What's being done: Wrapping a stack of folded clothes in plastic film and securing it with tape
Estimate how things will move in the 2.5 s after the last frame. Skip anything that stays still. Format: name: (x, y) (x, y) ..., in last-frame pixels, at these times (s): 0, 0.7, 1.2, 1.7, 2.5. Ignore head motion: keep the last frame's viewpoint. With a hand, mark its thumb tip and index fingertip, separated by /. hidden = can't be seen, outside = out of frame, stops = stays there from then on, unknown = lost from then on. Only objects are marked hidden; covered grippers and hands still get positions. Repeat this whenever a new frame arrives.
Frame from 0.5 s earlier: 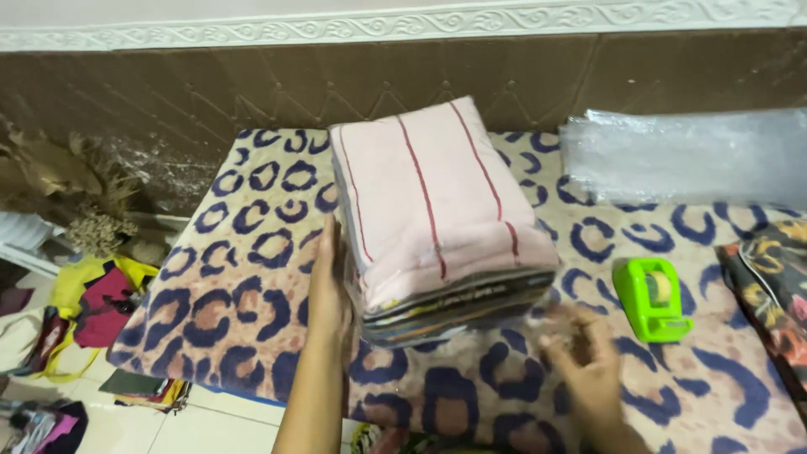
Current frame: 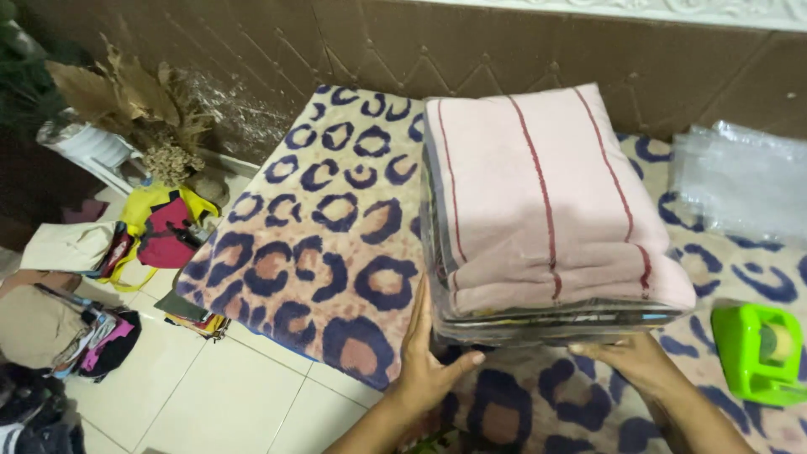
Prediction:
plastic-wrapped stack of folded clothes: (549, 221) (322, 152) (308, 130) (305, 92) (297, 84)
left hand: (481, 354)/(424, 282) (377, 266)/(288, 255) (372, 200)/(291, 213) (369, 140)/(298, 160) (319, 138)/(256, 134)
right hand: (572, 351)/(571, 333) (357, 252)/(407, 188) (543, 354)/(524, 312) (558, 366)/(543, 324) (561, 364)/(544, 321)

